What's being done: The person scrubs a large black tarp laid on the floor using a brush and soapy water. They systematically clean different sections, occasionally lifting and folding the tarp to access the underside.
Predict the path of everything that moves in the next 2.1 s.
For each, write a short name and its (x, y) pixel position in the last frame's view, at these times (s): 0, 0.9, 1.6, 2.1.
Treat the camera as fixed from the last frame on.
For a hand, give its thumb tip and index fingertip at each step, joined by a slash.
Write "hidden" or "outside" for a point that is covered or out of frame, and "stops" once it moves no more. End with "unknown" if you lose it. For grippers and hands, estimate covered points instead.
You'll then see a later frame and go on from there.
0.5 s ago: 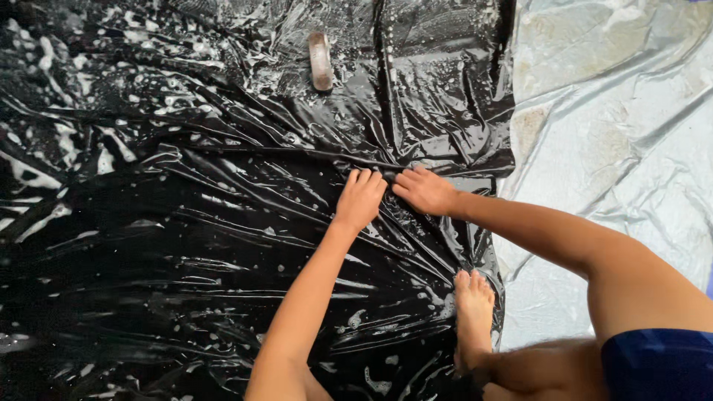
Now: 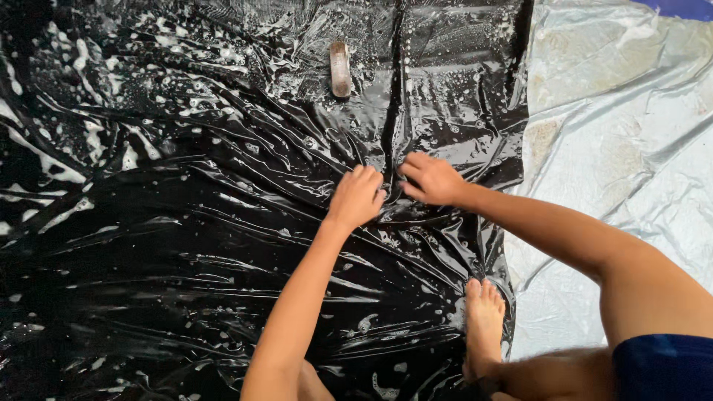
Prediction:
scrub brush: (340, 69) (341, 65) (397, 111) (419, 119)
large black tarp: (271, 203) (268, 178) stops
left hand: (389, 198)/(383, 192) (381, 192)/(361, 148) (401, 183)/(383, 144) (400, 187)/(382, 143)
right hand: (394, 191)/(400, 181) (336, 91)/(328, 58) (402, 122)/(383, 108) (431, 136)/(407, 118)

